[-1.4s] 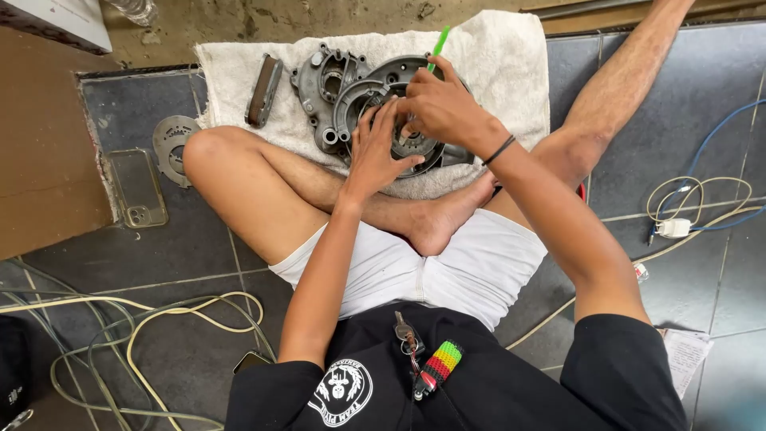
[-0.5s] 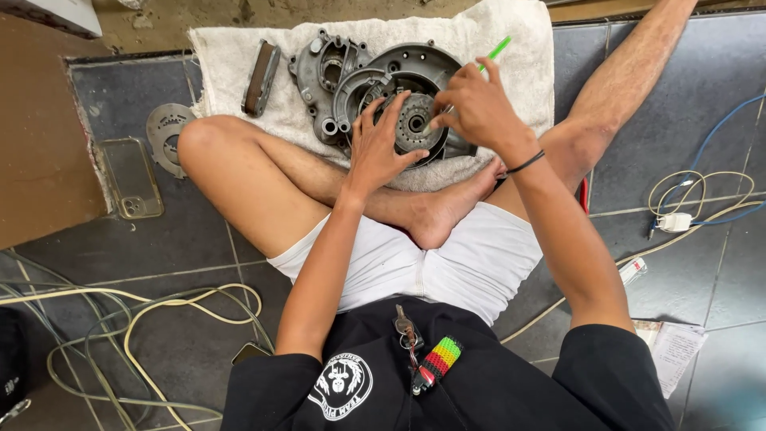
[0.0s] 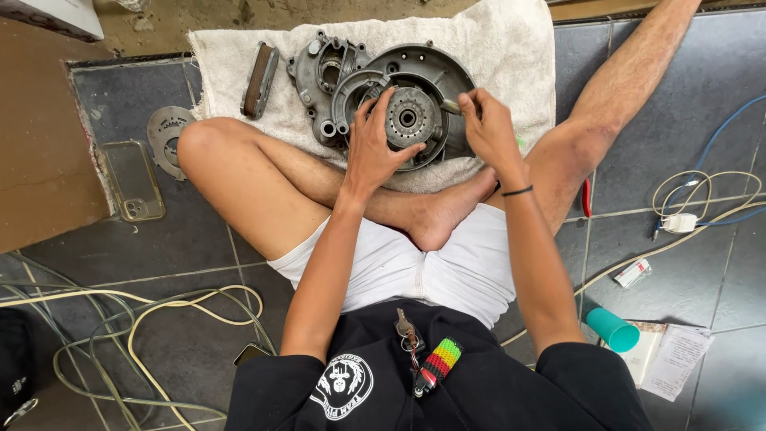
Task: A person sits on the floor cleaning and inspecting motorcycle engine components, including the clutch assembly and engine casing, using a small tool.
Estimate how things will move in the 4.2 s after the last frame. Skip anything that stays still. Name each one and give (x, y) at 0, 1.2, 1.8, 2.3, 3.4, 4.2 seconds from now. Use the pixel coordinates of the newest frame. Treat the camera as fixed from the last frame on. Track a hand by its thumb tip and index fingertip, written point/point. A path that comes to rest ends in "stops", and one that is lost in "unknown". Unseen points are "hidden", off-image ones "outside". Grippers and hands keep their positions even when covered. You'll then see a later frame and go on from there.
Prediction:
green toothbrush: (467, 111) (469, 96) (458, 132) (462, 139) (460, 122) (462, 102)
round toothed clutch gear: (408, 117) (352, 101) (349, 120) (366, 120) (410, 118) (411, 121)
perforated metal clutch plate: hidden (428, 85) (407, 108) (408, 118) hidden hidden
left hand: (426, 147)/(393, 89) (380, 114)/(342, 69) (377, 132)/(333, 88) (389, 141)/(354, 84) (427, 148)/(407, 81) (432, 148)/(401, 89)
right hand: (463, 93)/(459, 111) (444, 103)/(451, 104) (417, 128)/(421, 130) (416, 147)/(421, 142) (433, 118)/(439, 113) (432, 100)/(442, 92)

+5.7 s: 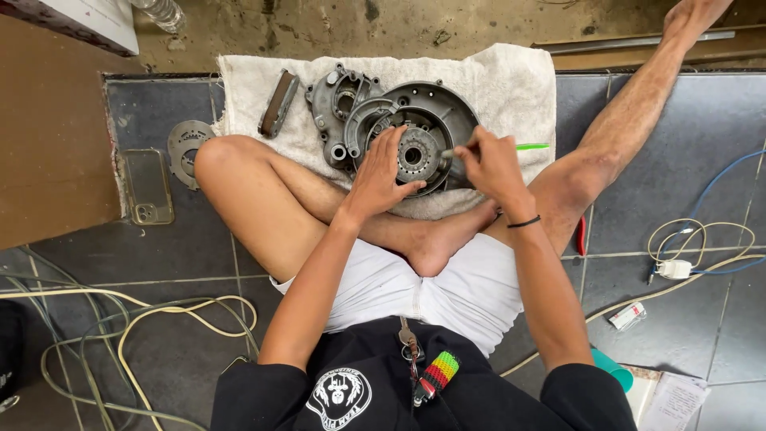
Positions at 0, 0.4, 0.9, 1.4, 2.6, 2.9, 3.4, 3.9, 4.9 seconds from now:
green toothbrush: (493, 150) (480, 153) (486, 139) (476, 148) (467, 137) (473, 125) (459, 136) stops
right hand: (453, 152)/(470, 150) (435, 158)/(451, 155) (436, 149)/(451, 146) (427, 165)/(446, 158) (412, 155)/(427, 147) (417, 137)/(432, 136) (407, 150)/(422, 146) (413, 142)/(429, 139) (408, 142)/(424, 138)

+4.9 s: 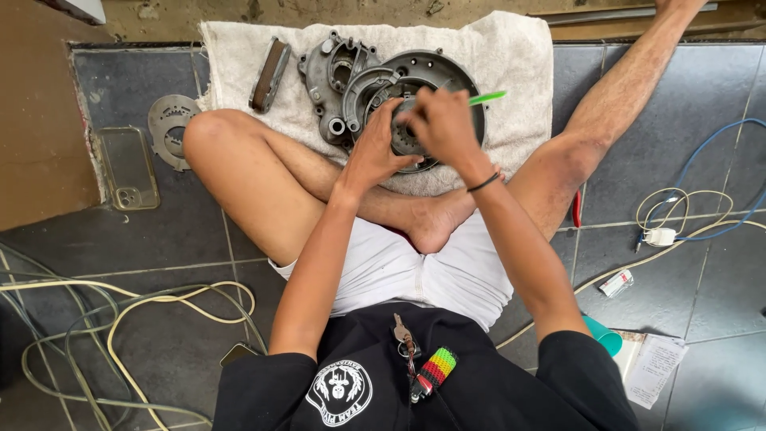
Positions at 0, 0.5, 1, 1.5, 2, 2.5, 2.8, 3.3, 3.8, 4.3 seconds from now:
green toothbrush: (455, 107) (454, 103) (450, 106) (452, 106) (453, 109) (476, 115) (477, 134) (492, 129) (453, 123) (511, 126)
round toothed clutch gear: (409, 129) (408, 130) (408, 128) (408, 130) (409, 129) (414, 131) (414, 131) (414, 126) (413, 126) (499, 114)
left hand: (423, 160)/(401, 99) (424, 165)/(406, 102) (421, 166)/(404, 102) (420, 164)/(403, 103) (420, 168)/(404, 104) (421, 167)/(405, 102) (419, 162)/(404, 99) (422, 156)/(402, 95) (405, 159)/(399, 97) (414, 157)/(410, 89)
right hand: (400, 119)/(416, 115) (400, 129)/(414, 124) (393, 137)/(409, 128) (395, 135)/(411, 127) (395, 134)/(412, 128) (416, 137)/(433, 131) (423, 155)/(438, 149) (442, 124)/(458, 113) (406, 158)/(412, 88) (476, 138)/(513, 83)

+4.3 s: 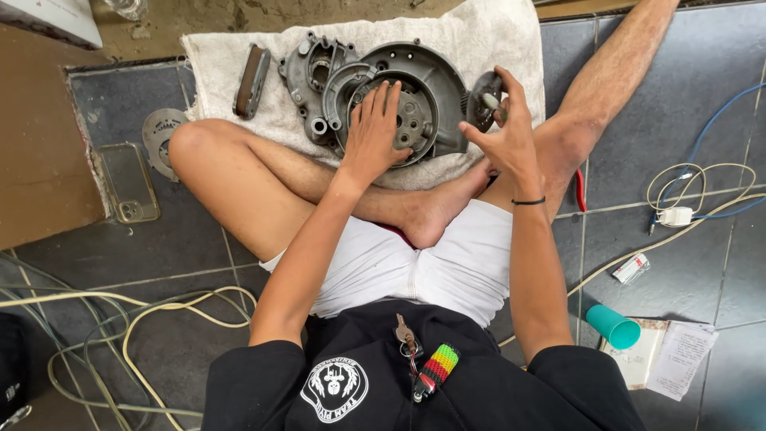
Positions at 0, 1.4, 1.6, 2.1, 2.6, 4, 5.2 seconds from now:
green toothbrush: (497, 113) (458, 121) (456, 122) (453, 128) (451, 133) (448, 129) (440, 118)
round toothed clutch gear: (483, 102) (438, 113) (434, 113) (404, 119) (401, 118) (401, 126) (397, 125)
perforated metal clutch plate: (405, 120) (415, 109) (413, 109) (392, 111) (394, 99) (398, 107) hidden
left hand: (406, 152)/(396, 84) (424, 133)/(416, 65) (423, 128)/(415, 61) (391, 102)/(386, 101) (390, 106)/(387, 96) (392, 114)/(370, 102) (404, 156)/(384, 98)
right hand: (463, 128)/(496, 68) (426, 153)/(445, 68) (421, 148)/(441, 64) (412, 127)/(428, 74) (424, 109)/(424, 101) (419, 111)/(420, 116) (424, 116)/(437, 101)

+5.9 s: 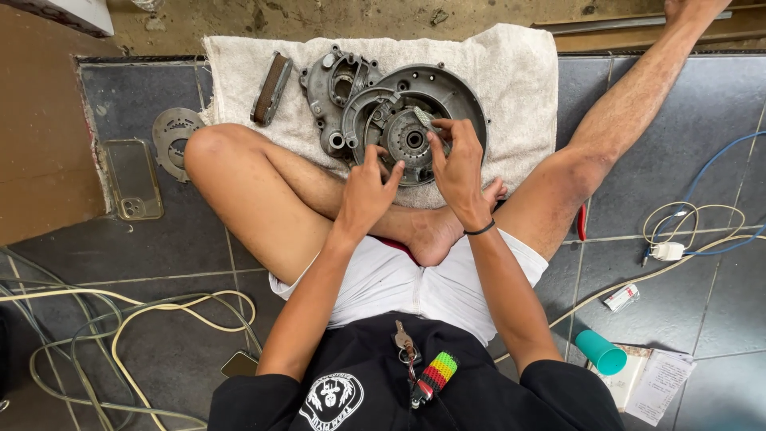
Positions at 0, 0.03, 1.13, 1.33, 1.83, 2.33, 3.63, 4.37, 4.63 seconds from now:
green toothbrush: (439, 134) (438, 135) (458, 152) (458, 155) (445, 159) (438, 159) (425, 168) stops
left hand: (399, 163)/(385, 152) (401, 164)/(386, 154) (407, 146)/(391, 138) (410, 154)/(399, 141) (409, 158)/(409, 152) (409, 156)/(407, 146) (406, 153)/(409, 157) (400, 156)/(401, 157) (390, 142)/(396, 153)
right hand: (429, 132)/(432, 123) (428, 133)/(431, 125) (464, 155)/(452, 143) (458, 160)/(455, 147) (437, 158)/(440, 148) (429, 157)/(428, 152) (422, 166)/(419, 160) stops

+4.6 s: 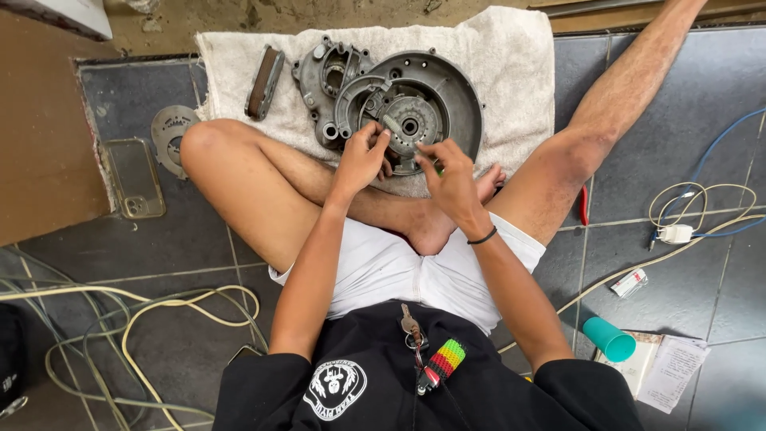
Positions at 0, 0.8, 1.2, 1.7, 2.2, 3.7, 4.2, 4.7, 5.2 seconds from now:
green toothbrush: (425, 158) (425, 160) (440, 141) (437, 145) (423, 152) (432, 148) (443, 143) (436, 155) (423, 157)
left hand: (386, 134)/(392, 144) (393, 142)/(393, 159) (395, 143)/(395, 154) (396, 143)/(388, 128) (386, 134)/(388, 126) (392, 136)/(394, 153) (389, 131)/(392, 144) stops
right hand: (416, 158)/(418, 148) (414, 161)/(418, 152) (432, 141)/(432, 136) (429, 142)/(429, 136) (414, 153)/(417, 148) (419, 147)/(421, 142) (434, 141)/(437, 136) (421, 152)/(425, 145) (410, 156)/(414, 148)

